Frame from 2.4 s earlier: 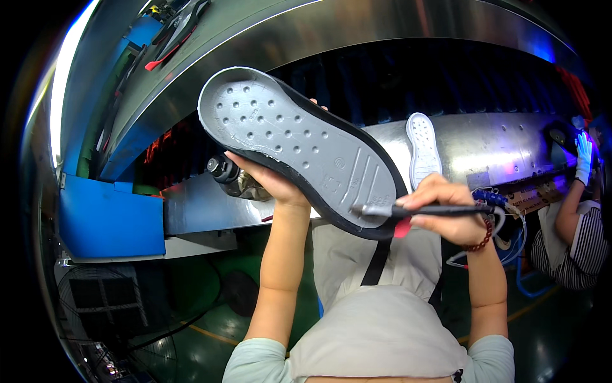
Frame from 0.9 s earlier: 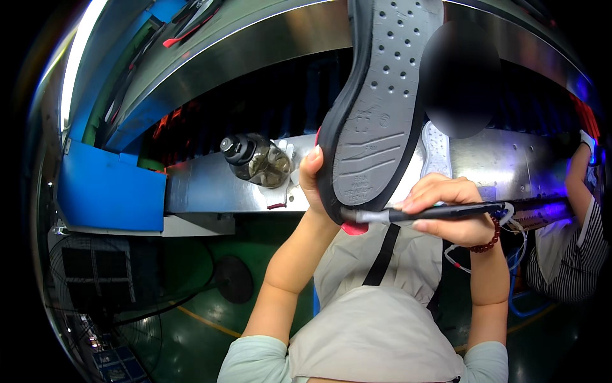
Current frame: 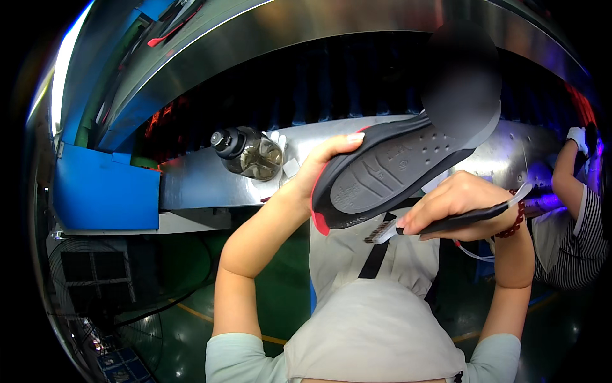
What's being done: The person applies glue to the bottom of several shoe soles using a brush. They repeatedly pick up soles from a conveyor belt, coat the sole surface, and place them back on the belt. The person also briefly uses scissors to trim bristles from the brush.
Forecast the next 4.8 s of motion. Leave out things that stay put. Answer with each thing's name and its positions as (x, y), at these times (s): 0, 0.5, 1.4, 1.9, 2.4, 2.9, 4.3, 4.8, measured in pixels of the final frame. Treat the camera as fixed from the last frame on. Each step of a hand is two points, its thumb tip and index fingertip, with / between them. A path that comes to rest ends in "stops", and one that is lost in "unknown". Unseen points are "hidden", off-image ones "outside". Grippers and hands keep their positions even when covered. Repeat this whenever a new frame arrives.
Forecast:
black-handled glue brush with tube: (440, 224) (457, 214) (419, 144) (407, 222) (419, 198) (422, 207) (422, 222) (441, 246)
gray and black shoe sole with red toe tab: (402, 168) (399, 183) (377, 159) (361, 156) (374, 166) (368, 146) (405, 136) (397, 186)
left hand: (359, 134)/(390, 139) (350, 156)/(376, 162) (341, 142)/(389, 144) (324, 144)/(370, 139) (320, 154)/(378, 145) (306, 142)/(373, 128) (338, 159)/(378, 157) (369, 179)/(382, 180)
right hand: (426, 235)/(417, 223) (448, 221)/(439, 213) (415, 145)/(413, 136) (395, 220)/(392, 206) (407, 198)/(401, 182) (410, 219)/(404, 199) (413, 237)/(407, 224) (426, 247)/(416, 242)

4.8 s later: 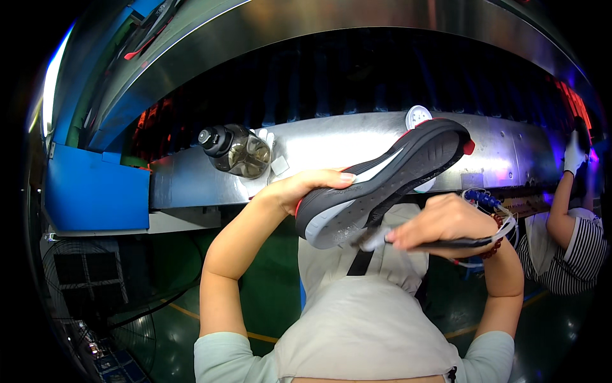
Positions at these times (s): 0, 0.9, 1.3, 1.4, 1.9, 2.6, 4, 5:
black-handled glue brush with tube: (428, 243) (452, 212) (460, 196) (455, 205) (424, 172) (458, 190) (472, 174) (389, 121)
gray and black shoe sole with red toe tab: (382, 184) (358, 170) (355, 171) (357, 168) (374, 169) outside stops
gray and black shoe sole with red toe tab: hidden hidden hidden hidden hidden hidden outside (358, 184)
left hand: (354, 176)/(368, 177) (285, 180)/(310, 172) (286, 178)/(311, 175) (292, 177)/(316, 175) (320, 173)/(345, 175) outside (399, 17)/outside (314, 149)/(365, 143)
right hand: (413, 244)/(403, 240) (443, 215)/(437, 207) (450, 204)/(444, 192) (444, 213)/(439, 197) (418, 168)/(420, 157) (461, 191)/(459, 183) (474, 176)/(474, 168) (377, 124)/(376, 114)

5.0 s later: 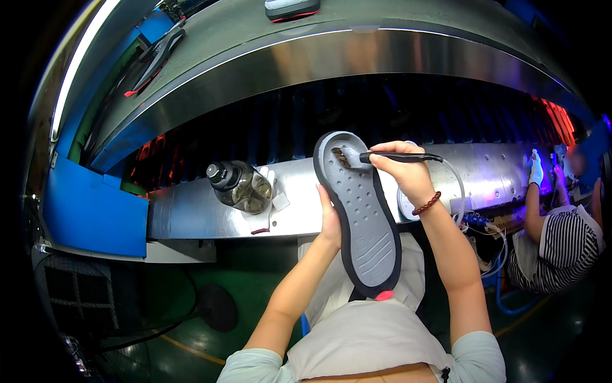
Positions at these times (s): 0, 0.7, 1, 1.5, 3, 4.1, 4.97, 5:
black-handled glue brush with tube: (385, 157) (394, 183) (396, 200) (398, 256) (395, 239) (416, 227) (437, 214) (435, 209)
gray and black shoe sole with red toe tab: (360, 215) (358, 212) (347, 204) (313, 171) (342, 134) (385, 187) (363, 192) (364, 192)
left hand: (317, 185)/(362, 179) (302, 180)/(352, 163) (289, 172)/(349, 154) (251, 160)/(315, 123) (282, 183)/(322, 156) (356, 169)/(378, 173) (320, 177)/(344, 179) (318, 179)/(342, 180)
right hand: (375, 160)/(373, 151) (375, 197)/(373, 182) (379, 218)/(374, 202) (390, 256)/(384, 244) (388, 249)/(386, 232) (400, 238)/(393, 229) (422, 229)/(416, 222) (421, 225)/(414, 217)

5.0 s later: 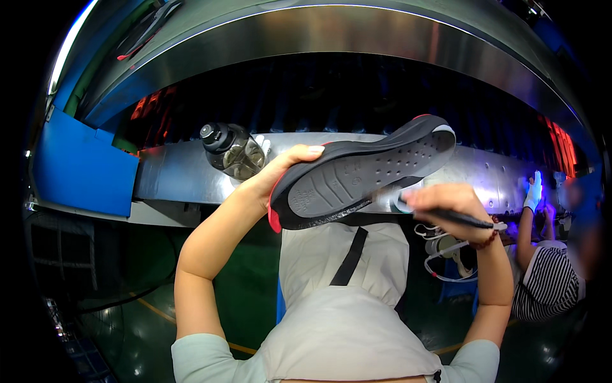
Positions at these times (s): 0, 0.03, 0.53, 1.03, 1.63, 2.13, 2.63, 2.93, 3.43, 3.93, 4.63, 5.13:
black-handled glue brush with tube: (432, 211) (431, 204) (408, 181) (379, 195) (386, 214) (399, 207) (412, 219) (415, 221) (411, 213) (396, 242) (400, 258) (419, 232)
gray and black shoe sole with red toe tab: (361, 174) (362, 174) (361, 180) (362, 178) (355, 181) (347, 158) (315, 135) (314, 130) (330, 115) (399, 157) (368, 193) (362, 193)
left hand: (318, 152)/(341, 159) (316, 153)/(340, 158) (326, 153)/(364, 158) (327, 154)/(371, 158) (307, 158)/(361, 156) (291, 146)/(348, 137) (256, 132)/(326, 104) (254, 125)/(322, 97) (263, 143)/(322, 116) (338, 177)/(370, 164) (341, 180)/(356, 183) (317, 178)/(334, 179)
right hand: (415, 223)/(410, 214) (414, 219)/(409, 209) (403, 187)/(402, 176) (374, 191)/(376, 182) (373, 213)/(369, 197) (384, 213)/(381, 199) (390, 238)/(387, 226) (397, 238)/(396, 226) (413, 221)/(409, 205) (389, 255)/(383, 243) (403, 256)/(388, 254) (413, 241)/(408, 238)

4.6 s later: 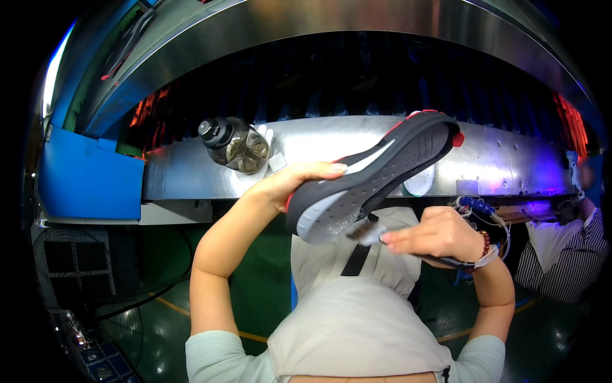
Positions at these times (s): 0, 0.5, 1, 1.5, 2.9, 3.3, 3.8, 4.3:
black-handled glue brush with tube: (411, 246) (431, 218) (435, 227) (440, 221) (435, 185) (433, 205) (472, 163) (464, 161)
gray and black shoe sole with red toe tab: (373, 177) (367, 177) (352, 170) (349, 167) (344, 156) (339, 157) (327, 140) (325, 147)
left hand: (341, 165)/(361, 166) (316, 165)/(337, 164) (282, 172)/(309, 163) (271, 171)/(298, 162) (264, 162)/(292, 157) (260, 160)/(290, 155) (284, 168)/(326, 155) (288, 173)/(329, 160)
right hand: (414, 243)/(398, 242) (424, 227)/(418, 225) (433, 226)/(429, 218) (436, 220)/(431, 215) (429, 197)/(424, 190) (425, 211)/(419, 200) (480, 165)/(474, 154) (469, 168)/(464, 147)

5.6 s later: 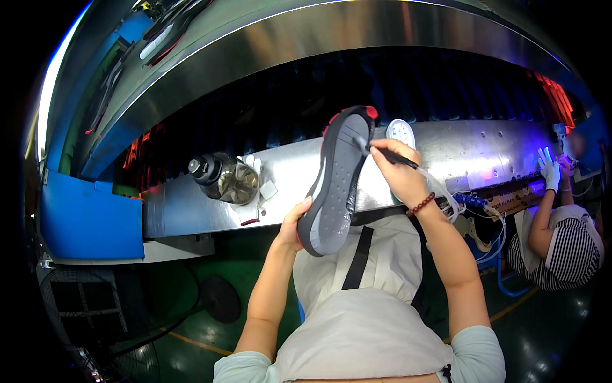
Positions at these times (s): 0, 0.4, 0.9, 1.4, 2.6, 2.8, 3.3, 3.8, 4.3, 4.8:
black-handled glue brush with tube: (390, 155) (356, 183) (354, 199) (356, 210) (353, 204) (358, 199) (370, 181) (378, 179) (376, 158) (401, 173)
gray and black shoe sole with red toe tab: (337, 180) (339, 182) (336, 179) (329, 173) (324, 177) (324, 176) (326, 178) (332, 178) (337, 181) (331, 181)
left hand: (308, 199)/(330, 198) (316, 199)/(339, 197) (311, 198)/(333, 197) (294, 191)/(320, 187) (292, 189)/(323, 183) (293, 189)/(322, 184) (295, 192)/(322, 186) (292, 197)/(318, 189) (287, 208)/(315, 201) (286, 208)/(312, 199)
right hand: (375, 152)/(374, 147) (354, 193)/(354, 177) (352, 216)/(349, 198) (361, 224)/(355, 200) (359, 218)/(350, 199) (363, 213)/(355, 194) (376, 183)/(364, 177) (385, 173)/(374, 170) (380, 171)/(380, 156) (391, 176)/(384, 165)

